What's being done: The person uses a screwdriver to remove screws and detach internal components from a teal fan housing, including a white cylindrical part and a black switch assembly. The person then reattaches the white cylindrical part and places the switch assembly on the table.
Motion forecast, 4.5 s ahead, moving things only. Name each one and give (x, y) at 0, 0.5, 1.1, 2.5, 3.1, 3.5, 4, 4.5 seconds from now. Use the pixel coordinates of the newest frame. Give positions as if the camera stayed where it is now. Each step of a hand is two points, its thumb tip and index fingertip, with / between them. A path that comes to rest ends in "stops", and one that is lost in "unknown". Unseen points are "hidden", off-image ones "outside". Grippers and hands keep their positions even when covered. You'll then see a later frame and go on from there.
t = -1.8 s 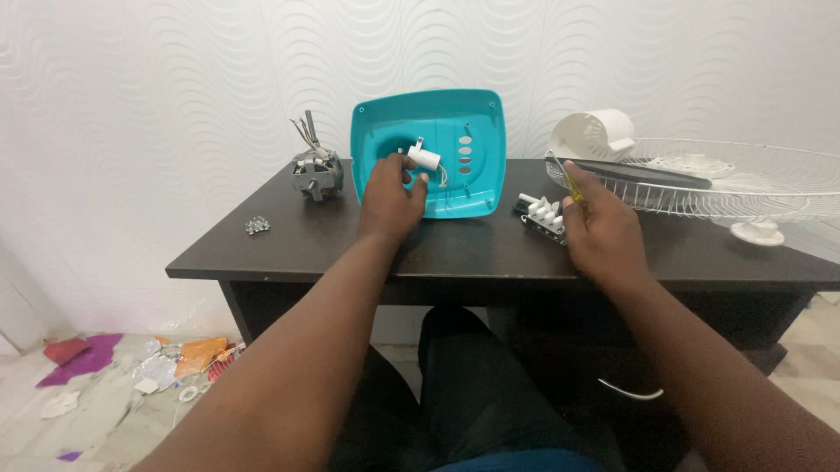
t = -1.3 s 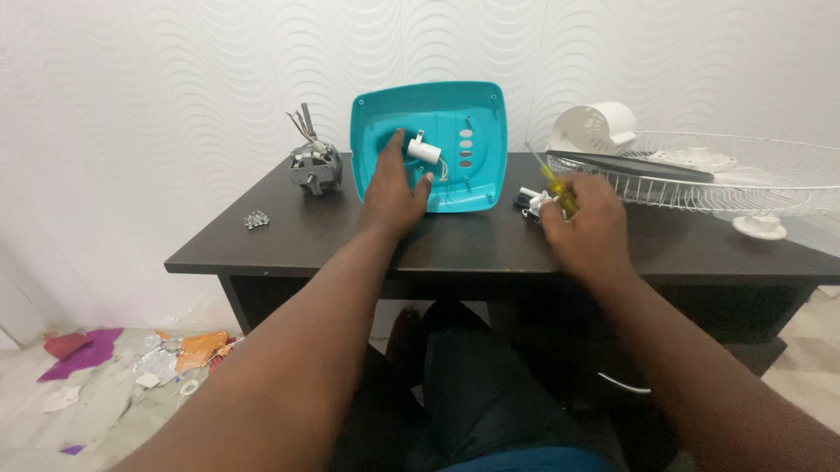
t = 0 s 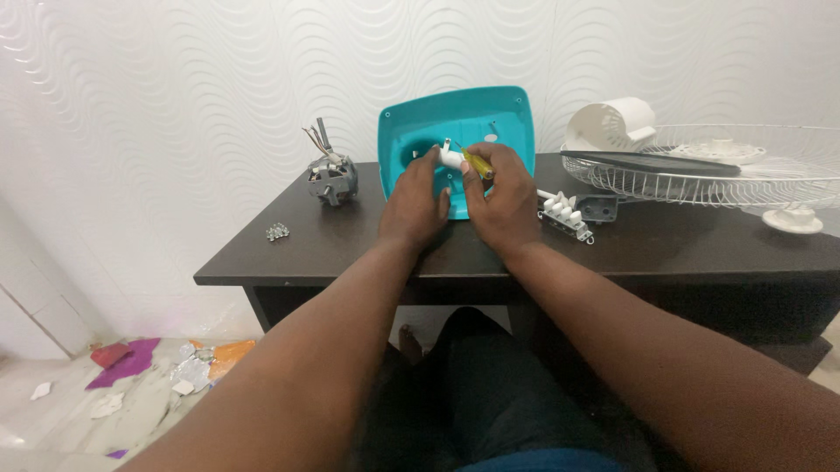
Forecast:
yellow-handled screwdriver: (474, 161) (473, 160) (470, 159) (470, 152) (468, 132) (463, 135) (458, 138) (460, 144)
right hand: (466, 164)/(474, 149) (465, 165)/(473, 150) (464, 166)/(470, 151) (460, 152)/(471, 141) (453, 132)/(462, 125) (449, 127)/(477, 137) (453, 144)/(463, 133) (450, 143)/(472, 139)

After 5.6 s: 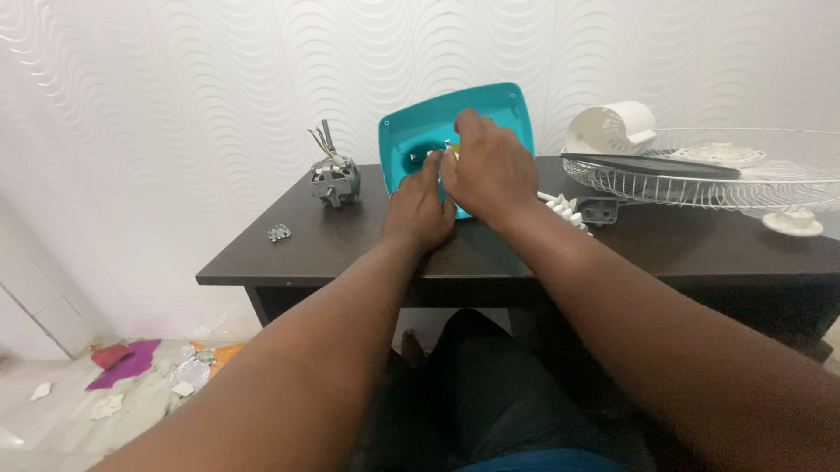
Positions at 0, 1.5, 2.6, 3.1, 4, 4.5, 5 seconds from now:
yellow-handled screwdriver: (455, 148) (459, 147) (456, 148) hidden hidden hidden (474, 198)
left hand: (446, 201)/(436, 151) (452, 204)/(449, 153) (455, 205)/(448, 162) (455, 206)/(449, 163) (455, 204)/(452, 164) (454, 202)/(450, 156) (445, 185)/(429, 162)
right hand: (450, 152)/(462, 130) (458, 147)/(461, 126) (448, 151)/(453, 129) (458, 150)/(452, 143) (452, 137)/(457, 128) (475, 166)/(474, 144) (484, 192)/(487, 182)

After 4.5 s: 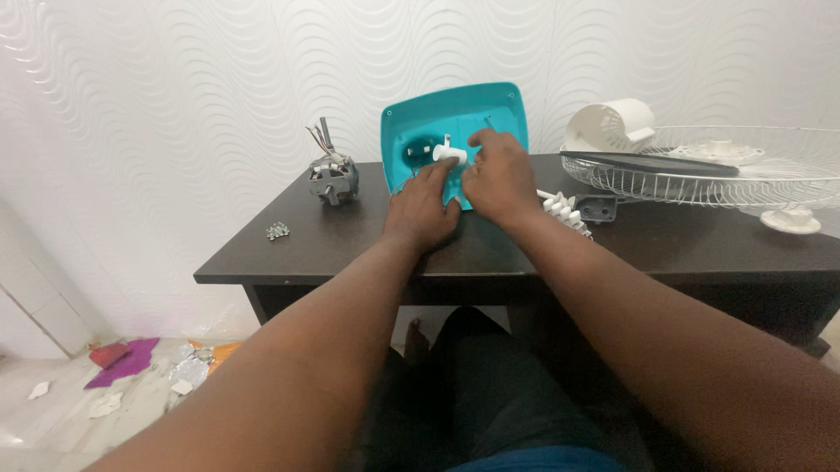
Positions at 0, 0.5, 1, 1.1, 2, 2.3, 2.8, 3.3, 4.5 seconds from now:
yellow-handled screwdriver: hidden (473, 197) (472, 195) (473, 196) (471, 198) (469, 214) (454, 235) stops
white cylindrical capacitor: (450, 155) (449, 160) (454, 156) (455, 157) (459, 166) (456, 180) (463, 184) (455, 186) (454, 189)
left hand: (454, 201)/(449, 156) (445, 185)/(429, 162) (452, 151)/(436, 139) (449, 145)/(436, 137) (446, 153)/(439, 153) (444, 170)/(436, 167) (454, 169)/(445, 168) (405, 186)/(394, 184) (302, 241)/(294, 236)
right hand: (475, 166)/(474, 144) (484, 192)/(486, 181) (482, 190)/(486, 180) (483, 190)/(486, 180) (482, 187)/(487, 178) (469, 183)/(480, 176) (454, 193)/(468, 196) (453, 199)/(468, 194) (454, 200)/(466, 195)

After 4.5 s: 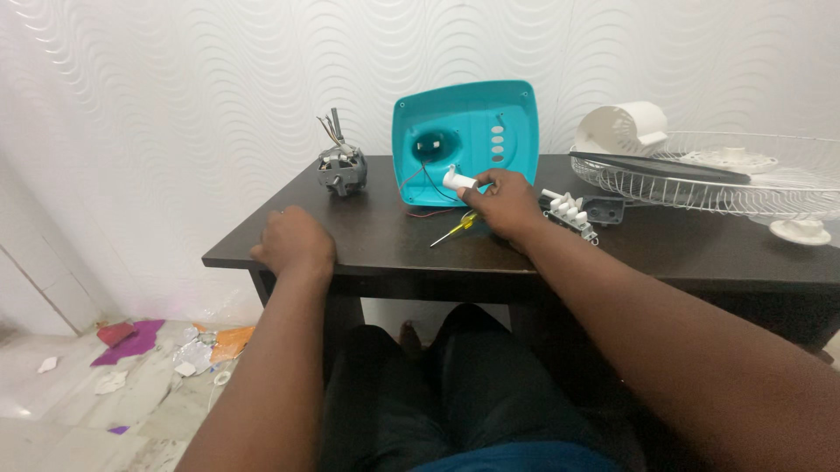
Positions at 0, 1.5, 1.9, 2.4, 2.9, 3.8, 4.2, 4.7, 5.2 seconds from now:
left hand: (307, 228)/(299, 222) (286, 231)/(275, 225) (282, 232)/(260, 220) (297, 228)/(291, 226) (294, 226)/(287, 225) (285, 220)/(282, 221) (292, 222)/(291, 220) (289, 226)/(287, 224) (269, 224)/(268, 226)

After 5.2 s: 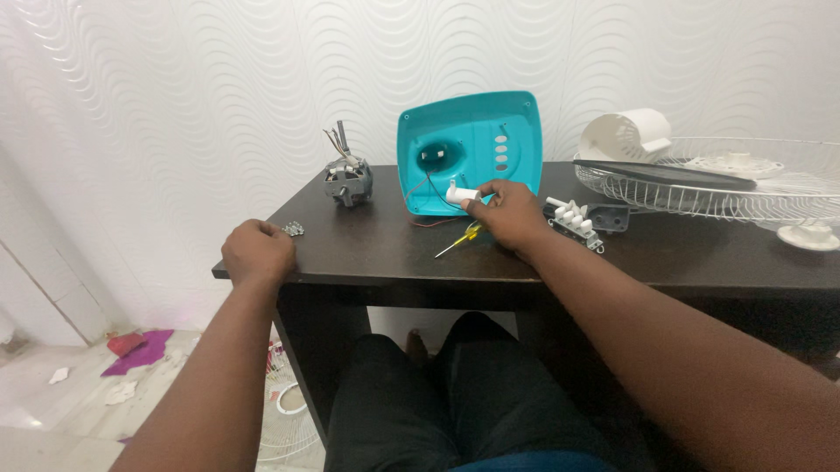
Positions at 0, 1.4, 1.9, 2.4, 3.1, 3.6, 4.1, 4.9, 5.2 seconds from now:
white cylindrical capacitor: (463, 195) (466, 196) (465, 196) (466, 196) (466, 197) (465, 198) (465, 200) (471, 191) (482, 181)
left hand: (277, 235)/(275, 237) (289, 230)/(288, 230) (298, 232)/(296, 231) (272, 235)/(271, 230) (216, 225)/(218, 227) (254, 234)/(253, 232) (276, 234)/(272, 232) (339, 186)/(335, 182) (469, 194)/(467, 201)
right hand: (465, 206)/(477, 199) (465, 206)/(477, 200) (465, 206)/(477, 200) (465, 207)/(477, 201) (463, 207)/(475, 201) (462, 208)/(476, 203) (464, 209)/(476, 203) (468, 199)/(480, 196) (478, 188)/(491, 190)

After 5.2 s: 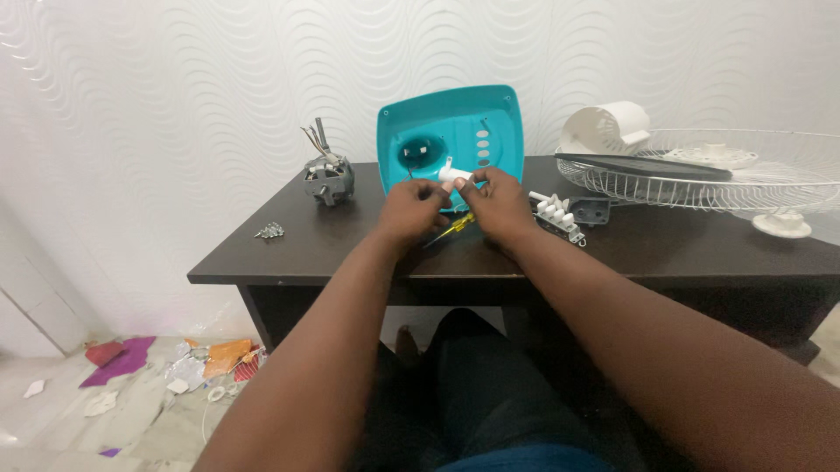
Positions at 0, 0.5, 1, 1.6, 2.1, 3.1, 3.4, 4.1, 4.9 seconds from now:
white cylindrical capacitor: (455, 176) (541, 164) (557, 171) (559, 161) (537, 151) (537, 151) (537, 151) (537, 151) hidden
left hand: (450, 190)/(447, 197) (500, 189)/(491, 200) (502, 189)/(492, 213) (492, 192)/(483, 199) (423, 186)/(400, 173) (420, 158)/(387, 120) (493, 148)/(489, 107) (482, 123)/(481, 119) (465, 153)/(461, 154)
right hand: (458, 183)/(471, 185) (525, 173)/(547, 173) (545, 172)/(558, 173) (523, 182)/(529, 181) (485, 196)/(498, 198) (478, 182)/(492, 188) (478, 178)/(487, 184) (458, 166)/(464, 174) (445, 162)/(448, 172)

